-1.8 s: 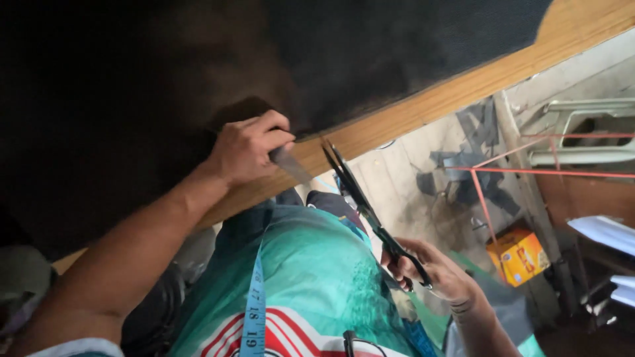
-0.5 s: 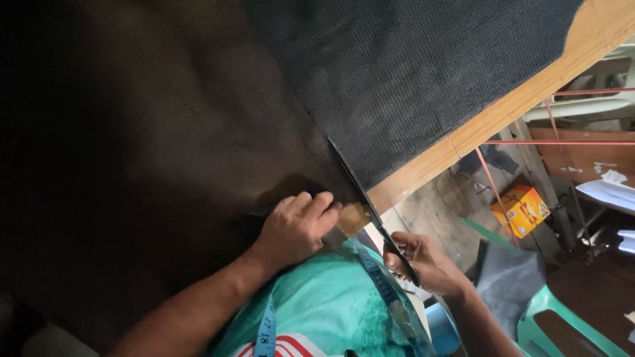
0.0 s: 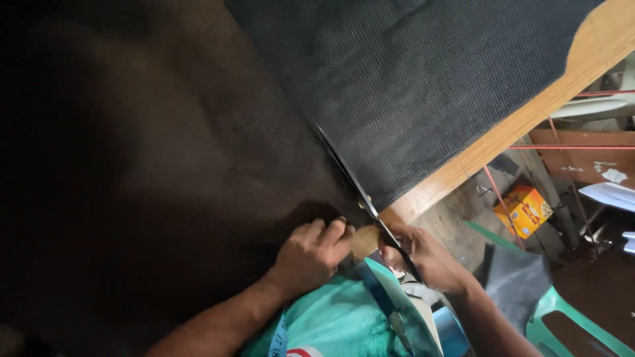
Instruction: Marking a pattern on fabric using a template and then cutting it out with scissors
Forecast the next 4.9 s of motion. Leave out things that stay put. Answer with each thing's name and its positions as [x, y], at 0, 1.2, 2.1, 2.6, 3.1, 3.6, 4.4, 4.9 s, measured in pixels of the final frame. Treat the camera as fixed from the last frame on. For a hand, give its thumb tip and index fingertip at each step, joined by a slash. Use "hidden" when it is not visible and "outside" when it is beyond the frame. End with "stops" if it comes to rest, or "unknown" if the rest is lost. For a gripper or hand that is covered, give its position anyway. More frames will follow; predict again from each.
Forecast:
large black tailor's scissors: [365, 203] [282, 114] [235, 61] [214, 37] [228, 31] [283, 178] [439, 262] [444, 282]
left hand: [344, 237]/[348, 231] [337, 244]/[341, 238] [336, 237]/[333, 229] [334, 241]/[336, 240] [338, 241]/[340, 235] [340, 249]/[354, 234] [286, 86]/[282, 23] [349, 200]/[344, 200]
right hand: [382, 251]/[392, 257] [310, 165]/[330, 184] [267, 113]/[300, 135] [248, 87]/[284, 113] [255, 86]/[286, 109] [324, 215]/[353, 218] [474, 328]/[445, 302] [470, 313]/[442, 314]

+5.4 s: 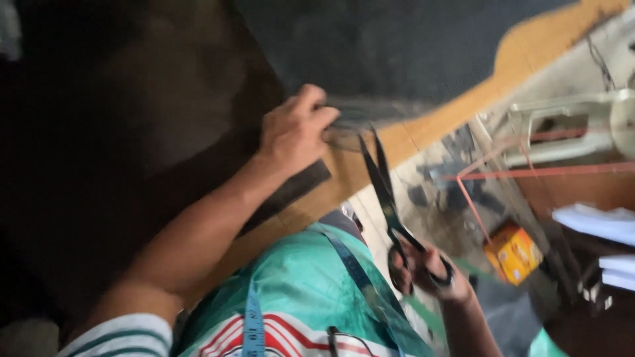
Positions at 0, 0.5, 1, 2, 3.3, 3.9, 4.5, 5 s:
large black tailor's scissors: [391, 215] [391, 234] [329, 219] [219, 194] [219, 194] hidden hidden hidden
black mesh pattern template: [377, 45] outside [395, 7] [395, 4] outside outside hidden hidden
black mesh fabric panel: hidden hidden hidden [371, 130] [397, 66] [455, 102] [503, 227] [462, 350]
small black mesh scrap: [342, 142] [470, 102] [391, 123] [336, 112] hidden [368, 64] outside hidden
left hand: [321, 131]/[330, 121] [446, 76]/[434, 73] [354, 99]/[366, 103] [327, 123]/[323, 116] [155, 66]/[163, 59] [366, 75]/[359, 54] outside [562, 3]/[568, 3]
right hand: [433, 255]/[392, 246] [422, 267]/[398, 276] [343, 249]/[361, 244] [362, 152]/[344, 145] [407, 176]/[402, 169] [500, 227]/[498, 225] [530, 311]/[523, 308] outside

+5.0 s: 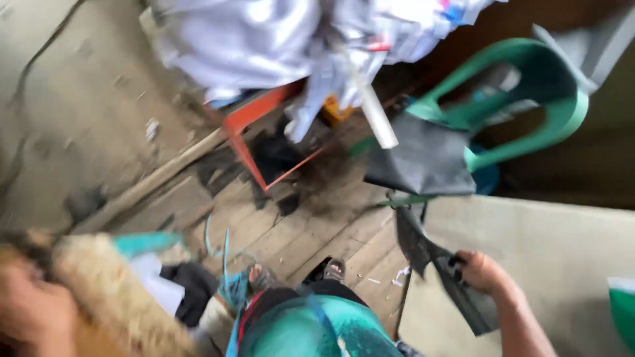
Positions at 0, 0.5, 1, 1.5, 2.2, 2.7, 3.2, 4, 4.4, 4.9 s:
black mesh fabric panel: [442, 273] [446, 269] [523, 263] [580, 243] [528, 199] [422, 276] [424, 216] [481, 267] [474, 249] [479, 222]
left hand: [35, 280]/[33, 268] [409, 283]/[410, 230] [495, 264]/[485, 223] [478, 205]/[495, 191] [481, 174]/[477, 170] [385, 262]/[378, 262] [471, 219]/[460, 229] [424, 230]/[420, 235] [418, 227]/[403, 229] [401, 187]/[399, 172]
right hand: [460, 266]/[455, 265] [474, 244]/[476, 244] [542, 251]/[549, 249] outside/[630, 191] outside [493, 311]/[489, 307] [443, 277]/[438, 269] [559, 272]/[548, 262] [573, 279]/[564, 255] [565, 261]/[555, 237]

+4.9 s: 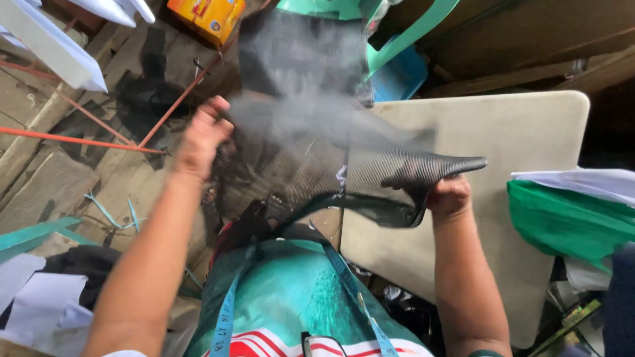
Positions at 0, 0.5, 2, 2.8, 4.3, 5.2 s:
black mesh fabric panel: [327, 159] [291, 181] outside [360, 26] [352, 34] [339, 24]
left hand: [235, 130]/[228, 109] [188, 188]/[177, 151] [212, 48]/[210, 39] [353, 53]/[355, 49] [342, 37]/[343, 17] [312, 26]/outside
right hand: [425, 189]/[415, 160] [383, 189]/[381, 185] [399, 61]/[398, 63] [374, 67]/[378, 60] [368, 92]/[367, 91] [351, 75]/[354, 73]

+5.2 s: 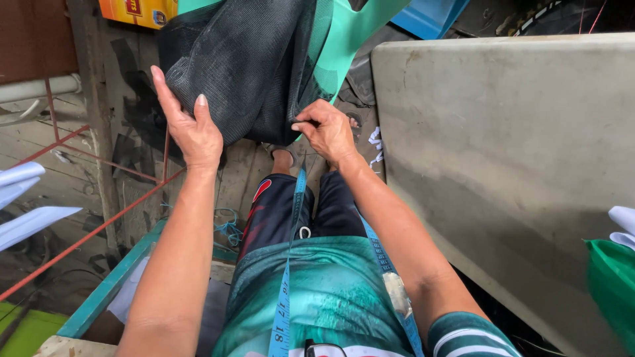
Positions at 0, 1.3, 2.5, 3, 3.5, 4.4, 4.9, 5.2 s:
black mesh fabric panel: [238, 69] [235, 86] [262, 99] [198, 198] [223, 119] [199, 194] [199, 194] hidden
left hand: [200, 95]/[154, 71] [297, 118]/[299, 100] [319, 332]/[315, 324] [292, 345]/[286, 337] [310, 353]/[308, 345] [332, 328]/[329, 322] outside outside
right hand: [293, 123]/[297, 118] [362, 130]/[358, 126] [378, 134]/[360, 110] [246, 221]/[254, 205] [317, 133]/[322, 119] unknown

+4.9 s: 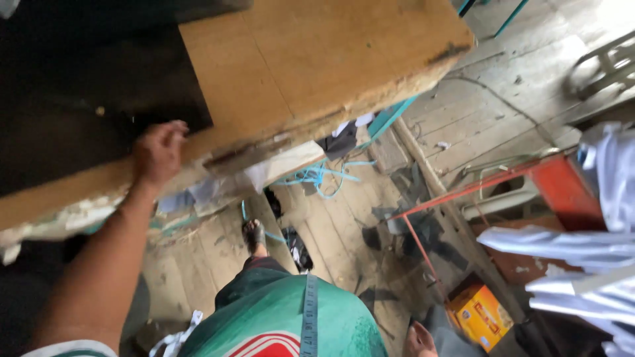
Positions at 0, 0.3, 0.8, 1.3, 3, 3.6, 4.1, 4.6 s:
large black tailor's scissors: [104, 114] [104, 114] [104, 114] [104, 114] [132, 103] [132, 94] stops
black mesh pattern template: [169, 12] [169, 12] [169, 12] outside [413, 40] [406, 38] [394, 47] hidden
left hand: [177, 132]/[185, 128] [165, 97]/[164, 82] [132, 44]/[119, 16] [198, 26]/[204, 31] [142, 100]/[118, 74] [175, 96]/[141, 75] [191, 87]/[163, 70] [213, 111]/[198, 104]
right hand: [414, 337]/[419, 323] [372, 228]/[374, 224] [366, 146]/[366, 138] [333, 19]/[332, 19] outside outside [447, 0]/outside unknown

